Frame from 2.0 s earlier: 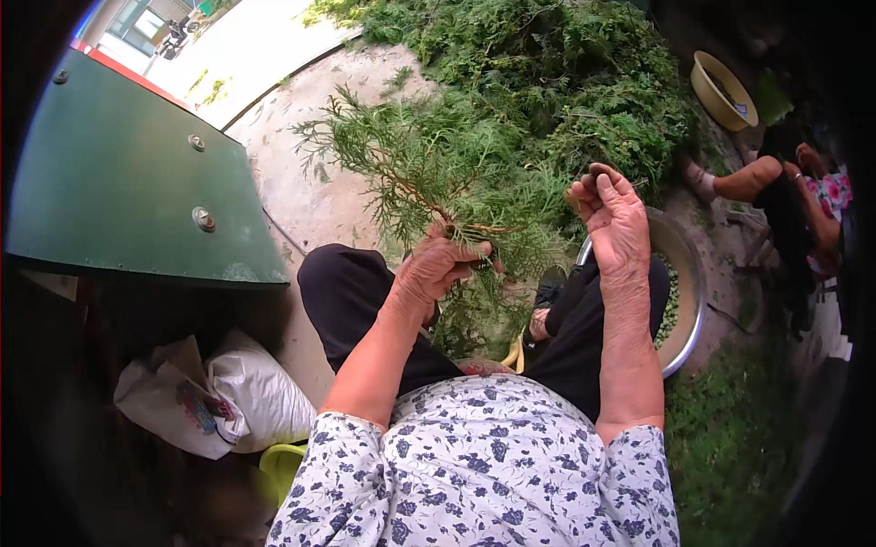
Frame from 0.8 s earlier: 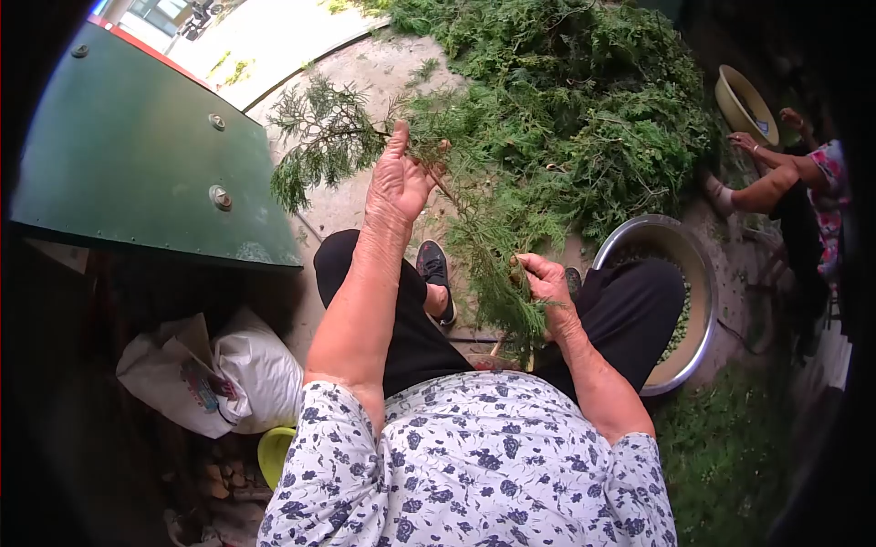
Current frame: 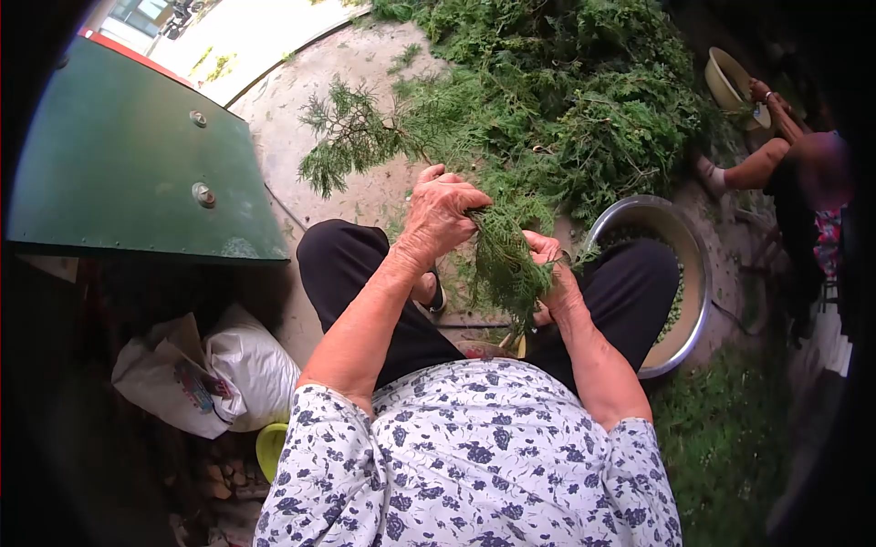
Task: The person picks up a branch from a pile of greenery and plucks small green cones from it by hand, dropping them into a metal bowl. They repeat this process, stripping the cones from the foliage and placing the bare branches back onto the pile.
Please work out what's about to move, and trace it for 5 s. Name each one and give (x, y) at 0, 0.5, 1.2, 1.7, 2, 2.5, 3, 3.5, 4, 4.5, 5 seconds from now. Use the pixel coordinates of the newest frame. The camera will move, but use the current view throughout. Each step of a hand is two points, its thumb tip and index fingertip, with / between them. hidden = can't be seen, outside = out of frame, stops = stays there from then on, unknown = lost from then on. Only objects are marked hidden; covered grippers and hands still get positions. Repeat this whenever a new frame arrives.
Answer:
long cypress branch: (458, 198) (453, 186) (463, 208) (474, 223) (478, 231) (481, 234) (477, 226) (486, 228) (485, 229) (470, 219) (487, 229)
left hand: (468, 222)/(486, 203) (468, 182)/(469, 175) (484, 187)/(480, 182) (483, 227)/(497, 197) (494, 242)/(499, 218) (498, 246)/(493, 230) (490, 234)/(487, 225) (497, 238)/(492, 231) (491, 230)/(494, 226) (450, 190)/(450, 193) (475, 201)/(473, 199)
right hand: (512, 249)/(502, 242) (499, 253)/(492, 249) (549, 205)/(548, 196) (509, 225)/(503, 196) (509, 224)/(510, 215) (509, 221)/(505, 199) (567, 178)/(559, 178) (511, 218)/(509, 215) (510, 222)/(502, 215) (703, 252)/(711, 236) (531, 212)/(520, 211)

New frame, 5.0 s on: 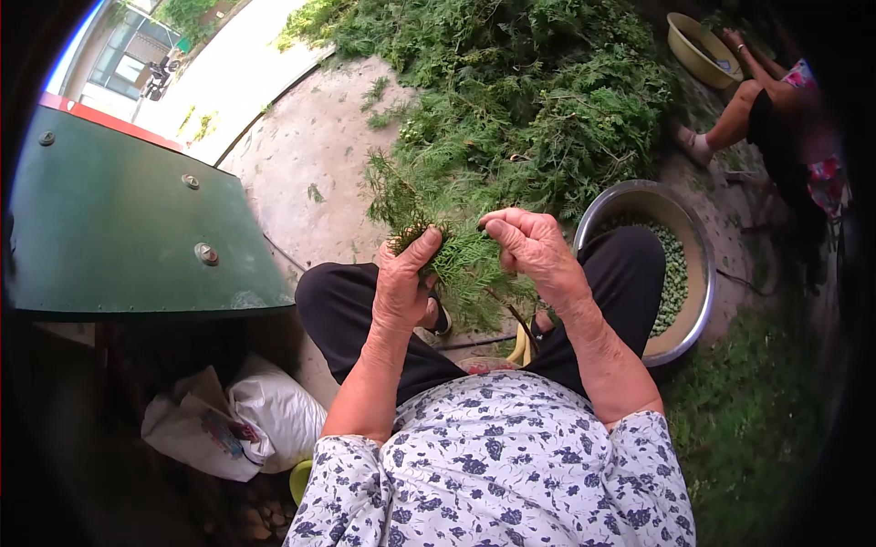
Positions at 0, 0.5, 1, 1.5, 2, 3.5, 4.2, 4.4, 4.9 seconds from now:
long cypress branch: (449, 253) (440, 245) (425, 225) (405, 182) (431, 130) (451, 189) (393, 116) (365, 151) (387, 173)
left hand: (432, 229)/(432, 227) (430, 228)/(422, 233) (395, 176)/(392, 189) (339, 129)/(354, 125) (410, 221)/(418, 217) (480, 292)/(491, 275) (435, 276)/(439, 263) (336, 201)/(337, 186) (341, 140)/(348, 134)
right hand: (489, 228)/(482, 229) (643, 194)/(646, 185) (511, 301)/(519, 274) (509, 266)/(512, 263) (539, 235)/(541, 254) (488, 251)/(483, 264) (511, 161)/(512, 162) (524, 173)/(523, 173) (462, 85)/(478, 92)

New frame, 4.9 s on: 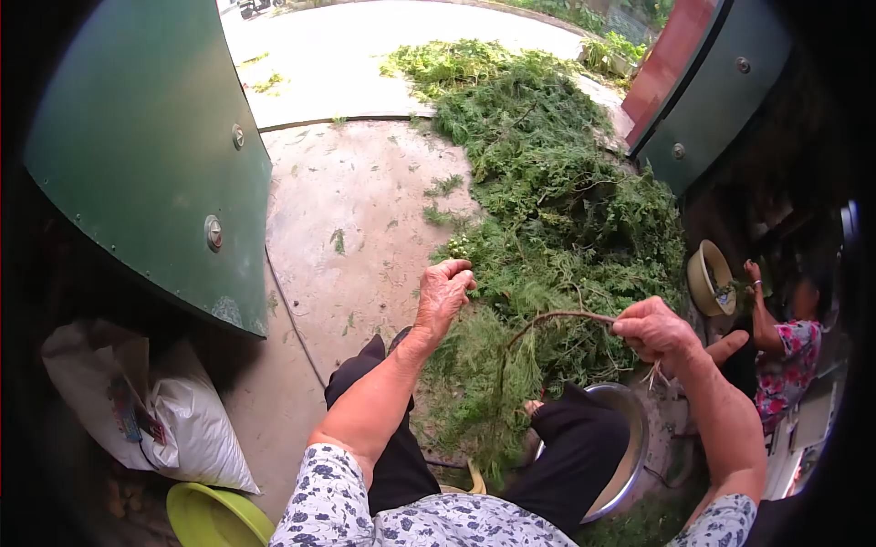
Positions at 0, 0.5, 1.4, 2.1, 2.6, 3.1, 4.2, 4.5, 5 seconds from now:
long cypress branch: (509, 342) (493, 57) hidden hidden hidden hidden hidden hidden hidden
small cypress sprig with cones: hidden hidden hidden (489, 342) (543, 251) (520, 263) (548, 266) (546, 268) (541, 274)
left hand: (470, 271)/(473, 264) (483, 251)/(484, 242) (443, 236)/(448, 234) (470, 247)/(473, 247) (513, 271)/(512, 276) (519, 270)/(516, 282) (548, 274)/(544, 290) stops
right hand: (616, 325)/(620, 335) (608, 151)/(606, 145) (524, 353)/(521, 353) (497, 329)/(503, 322) (540, 288)/(539, 281) (553, 278)/(558, 265) (574, 259)/(561, 254) (564, 267)/(560, 257) (561, 272)/(551, 268)

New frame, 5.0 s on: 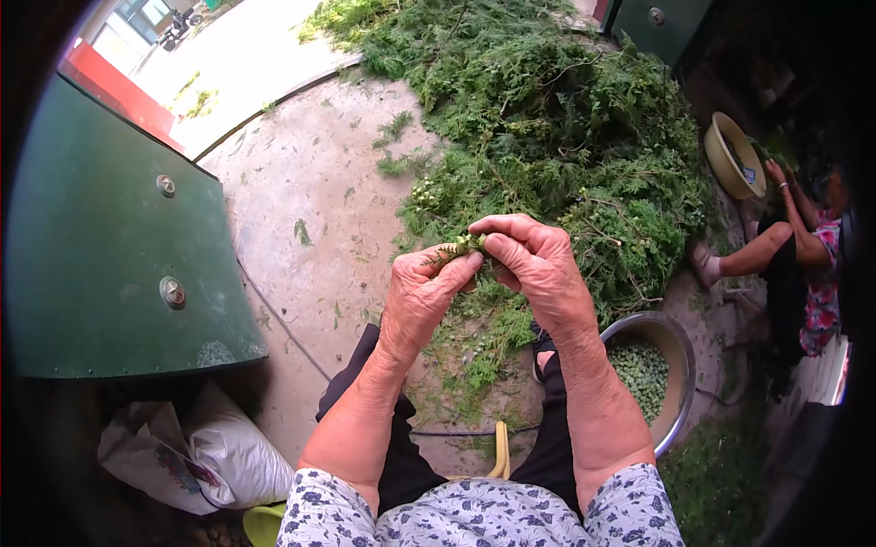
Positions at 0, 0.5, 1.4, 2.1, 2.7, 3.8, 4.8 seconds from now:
small cypress sprig with cones: (461, 250) (454, 255) (385, 236) (475, 318) (466, 234) (437, 258) (441, 267)
handful of small green cones: hidden (496, 241) (518, 235) hidden hidden hidden (507, 257)
left hand: (476, 256)/(480, 263) (473, 260)/(476, 266) (385, 221)/(403, 226) (479, 335)/(486, 321) (420, 240)/(429, 267) (442, 249)/(440, 237) (452, 253)/(448, 254)
right hand: (489, 240)/(476, 235) (510, 225)/(492, 228) (534, 213)/(519, 216) (462, 250)/(459, 262) (478, 247)/(468, 249) (447, 285)/(454, 285) (519, 213)/(500, 217)

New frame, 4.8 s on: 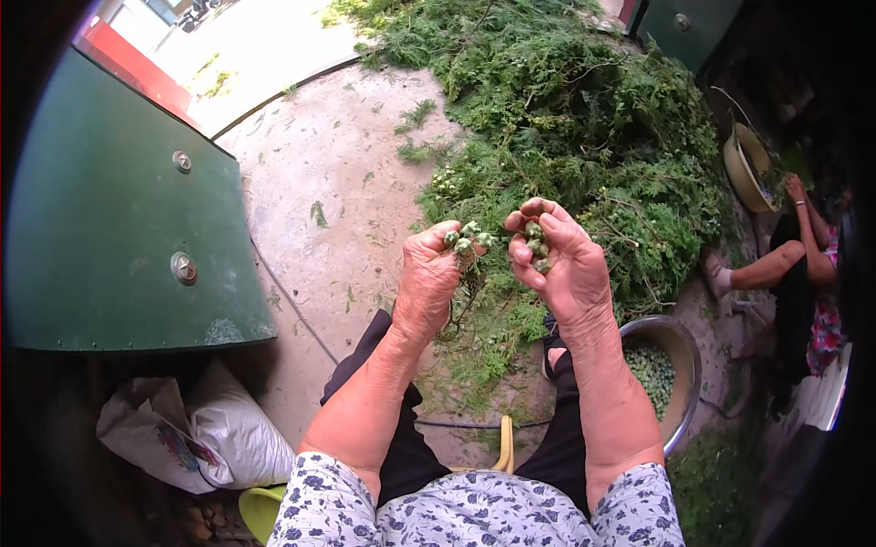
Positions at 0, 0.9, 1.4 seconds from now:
small cypress sprig with cones: (468, 253) (484, 264) (481, 260)
handful of small green cones: (537, 246) (527, 274) (520, 275)
right hand: (551, 203)/(531, 206) (517, 229)/(507, 233) (518, 228)/(503, 233)

